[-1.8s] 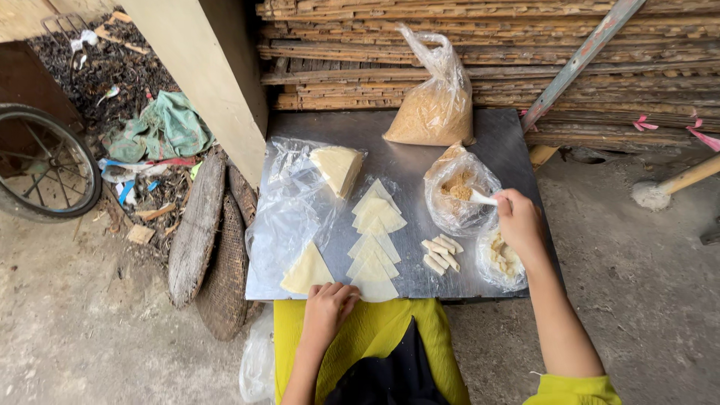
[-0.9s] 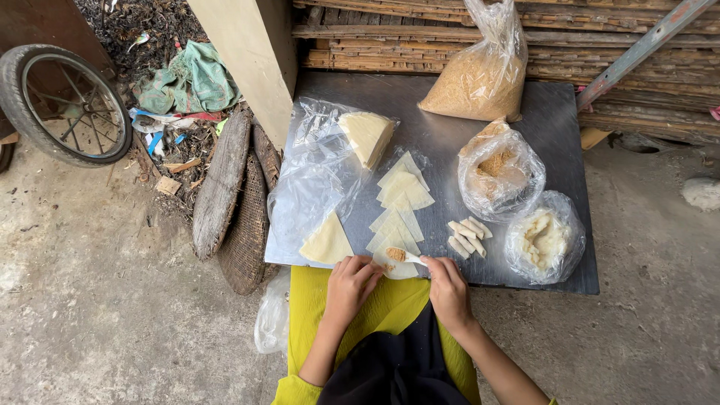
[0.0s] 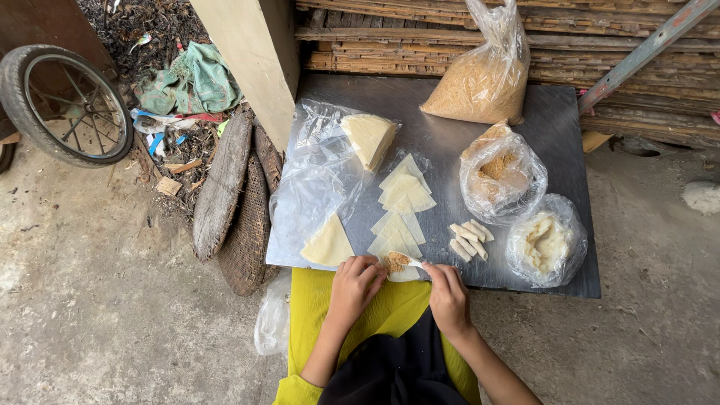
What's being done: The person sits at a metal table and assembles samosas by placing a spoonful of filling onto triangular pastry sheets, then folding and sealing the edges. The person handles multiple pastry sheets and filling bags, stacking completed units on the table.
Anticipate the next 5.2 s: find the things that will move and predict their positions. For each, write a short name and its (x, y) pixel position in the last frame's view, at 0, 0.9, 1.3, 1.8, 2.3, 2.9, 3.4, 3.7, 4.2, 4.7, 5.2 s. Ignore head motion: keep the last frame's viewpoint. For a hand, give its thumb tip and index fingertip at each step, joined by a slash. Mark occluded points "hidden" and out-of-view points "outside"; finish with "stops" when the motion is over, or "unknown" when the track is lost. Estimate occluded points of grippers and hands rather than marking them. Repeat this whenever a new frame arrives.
white plastic spoon: (407, 261) (443, 251) (449, 262) stops
triangular pastry sheet: (399, 270) (399, 268) (398, 267) (393, 263) (391, 258) (392, 257) (391, 254) (394, 251) (394, 246) (392, 239) (392, 233)
left hand: (383, 276)/(381, 270) (380, 281)/(392, 263) (382, 283)/(390, 267) (384, 276)/(385, 268) (387, 262)/(387, 256) (388, 261)/(388, 256) (388, 259)/(387, 254) (388, 257)/(388, 251) (390, 252)/(391, 244) (391, 246)/(390, 237) (386, 243)/(386, 226)
right hand: (433, 272)/(427, 262) (461, 263)/(471, 258) (413, 282)/(422, 273) (390, 282)/(398, 260) (395, 257)/(399, 253) (395, 258)/(395, 253) (394, 257)/(396, 251) (396, 255)/(398, 250) (397, 252)/(398, 246) (399, 248)/(398, 240) (397, 245)/(397, 234)

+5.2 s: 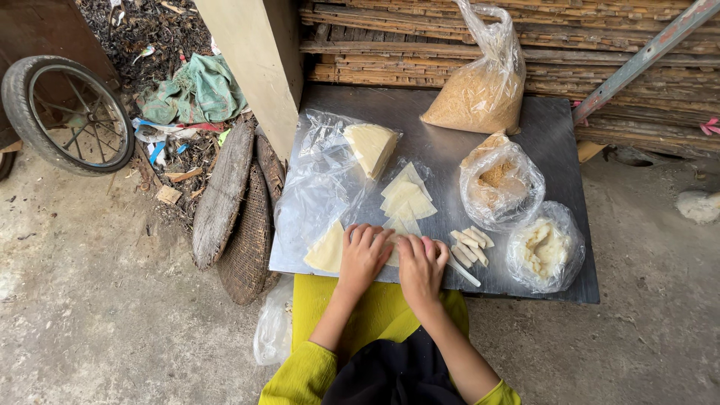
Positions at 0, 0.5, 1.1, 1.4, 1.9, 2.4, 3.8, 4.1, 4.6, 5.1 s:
white plastic spoon: (457, 266) (457, 266) (449, 254) (434, 254) (409, 255) (418, 255) (446, 249) stops
triangular pastry sheet: (395, 237) (440, 218) hidden hidden hidden hidden hidden hidden hidden hidden
triangular pastry sheet: (393, 255) (393, 255) (393, 255) (408, 252) (406, 252) (411, 251) (402, 245) (405, 241) stops
left hand: (389, 248)/(390, 230) (383, 267)/(385, 259) (382, 269)/(383, 263) (386, 276)/(382, 266) (386, 271)/(383, 268) (389, 273)/(389, 263) (384, 266)/(384, 259) (386, 257)/(387, 251) stops
right hand: (400, 249)/(400, 238) (439, 225)/(444, 216) (461, 271)/(467, 269) (451, 270)/(450, 266) (431, 276)/(422, 260) (436, 272)/(433, 264) (391, 273)/(399, 259) (393, 260)/(397, 258) (396, 254)/(398, 247) (394, 260)/(396, 245)

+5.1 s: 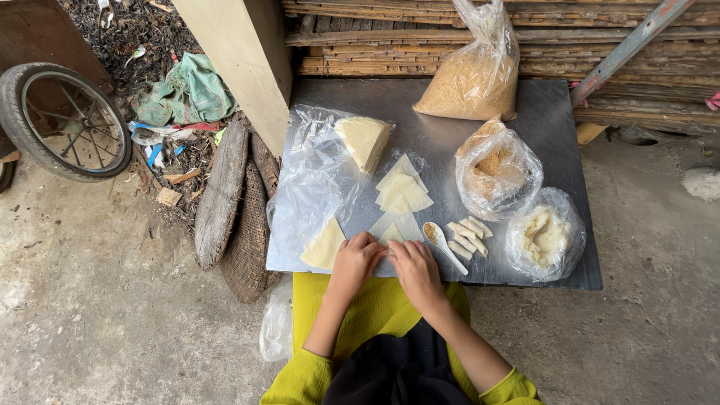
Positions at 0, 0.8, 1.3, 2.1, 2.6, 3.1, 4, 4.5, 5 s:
white plastic spoon: (442, 244) (442, 244) (442, 244) (442, 244) (442, 244) (442, 244) (490, 169) (511, 163) (422, 252)
triangular pastry sheet: (388, 246) (388, 242) (389, 238) (384, 230) (422, 212) (459, 256) stops
triangular pastry sheet: (398, 225) (398, 225) (398, 225) (398, 225) (398, 225) (401, 230) (394, 248) (396, 253) (397, 257)
left hand: (384, 253)/(383, 247) (385, 248)/(382, 243) (386, 242)/(386, 235) (381, 238)/(385, 227) (378, 243)/(379, 236) (383, 241)/(381, 239) (384, 267)/(382, 264) (385, 280)/(383, 265) (372, 274)/(370, 263)
right hand: (391, 258)/(391, 242) (393, 250)/(390, 244) (392, 246)/(395, 232) (389, 237)/(394, 229) (411, 219)/(411, 207) (457, 256)/(470, 250) (509, 165)/(506, 154) (538, 164)/(527, 161) (444, 258)/(436, 249)

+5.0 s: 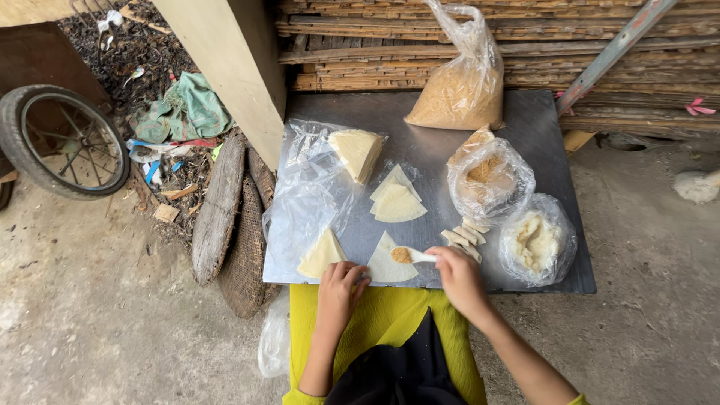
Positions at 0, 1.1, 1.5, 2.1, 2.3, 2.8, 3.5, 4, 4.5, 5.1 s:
white plastic spoon: (414, 255) (400, 260) (410, 251) (421, 252) stops
triangular pastry sheet: (390, 262) (387, 259) (392, 258) (393, 258) (391, 257) (388, 257) (385, 254) (383, 250) (382, 247) (381, 241)
left hand: (366, 279)/(364, 268) (367, 276)/(368, 264) (384, 272)/(385, 257) (384, 279)/(389, 270) (378, 282)/(386, 268) (380, 278)/(380, 270) (380, 265)/(380, 259) (379, 257)/(379, 254) (379, 255)/(379, 250) (379, 248)/(377, 242)
right hand: (436, 261)/(428, 253) (425, 269)/(420, 258) (435, 262)/(434, 255) (420, 270)/(432, 257) (408, 275)/(414, 267) (389, 282)/(393, 262) (389, 265)/(390, 256) (387, 262)/(387, 252) (390, 256)/(387, 247) (389, 254)/(385, 241)

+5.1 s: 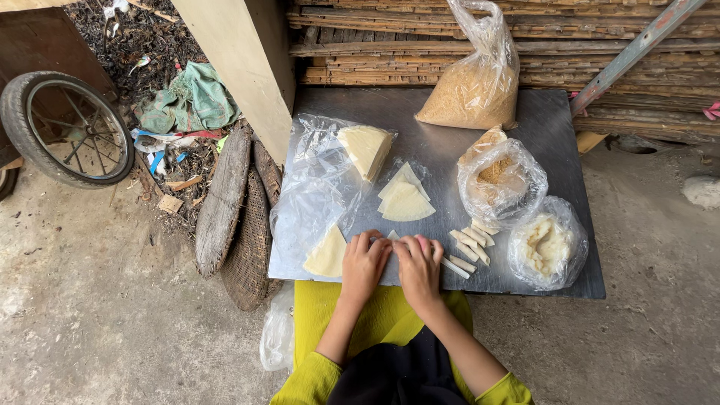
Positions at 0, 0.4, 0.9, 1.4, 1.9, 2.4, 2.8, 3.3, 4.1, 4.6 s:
white plastic spoon: (449, 263) (449, 263) (449, 263) (449, 263) (449, 263) (451, 265) (446, 264) (407, 264) (398, 260) (433, 240)
triangular pastry sheet: (391, 242) (392, 241) (390, 236) (389, 237) (454, 226) hidden hidden hidden hidden hidden
triangular pastry sheet: (406, 205) (406, 205) (406, 205) (406, 205) (406, 205) (413, 202) (406, 241) (394, 259) stops
triangular pastry sheet: hidden hidden hidden hidden hidden (406, 191) (405, 212) (398, 218) stops
left hand: (389, 250)/(388, 243) (389, 249)/(388, 237) (387, 247)/(385, 235) (384, 249)/(384, 234) (384, 246)/(387, 232) (401, 217)/(399, 213) (392, 258)/(391, 252) (377, 283)/(379, 274) (381, 279)/(382, 270) (382, 282)/(387, 267)
right hand: (399, 255)/(396, 242) (398, 248)/(395, 238) (399, 241)/(395, 232) (392, 247)/(396, 229) (455, 234)/(462, 220) (450, 268)/(459, 262) (453, 264)/(458, 263) (422, 267)/(419, 258) (419, 272)/(415, 263) (436, 260)/(446, 243)

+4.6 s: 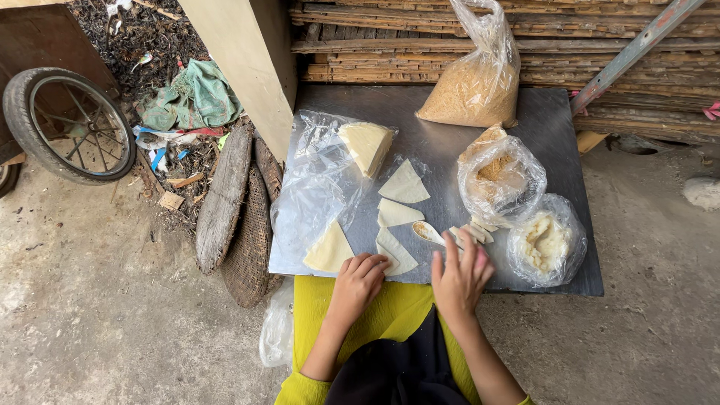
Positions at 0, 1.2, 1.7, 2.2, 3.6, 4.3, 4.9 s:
triangular pastry sheet: (394, 254) (384, 245) (384, 249) (383, 248) (382, 242) (381, 232) (378, 232)
left hand: (381, 277)/(386, 261) (380, 254)/(381, 248) (379, 259)/(380, 254) (378, 257)/(378, 250) (376, 246)/(375, 237) (376, 242)/(377, 228) (372, 248)/(375, 227)
right hand: (435, 255)/(445, 238) (389, 250)/(389, 244) (387, 259)/(389, 252) (384, 260)/(387, 251) (384, 246)/(386, 235) (386, 237)/(388, 226) (381, 241)/(385, 224)

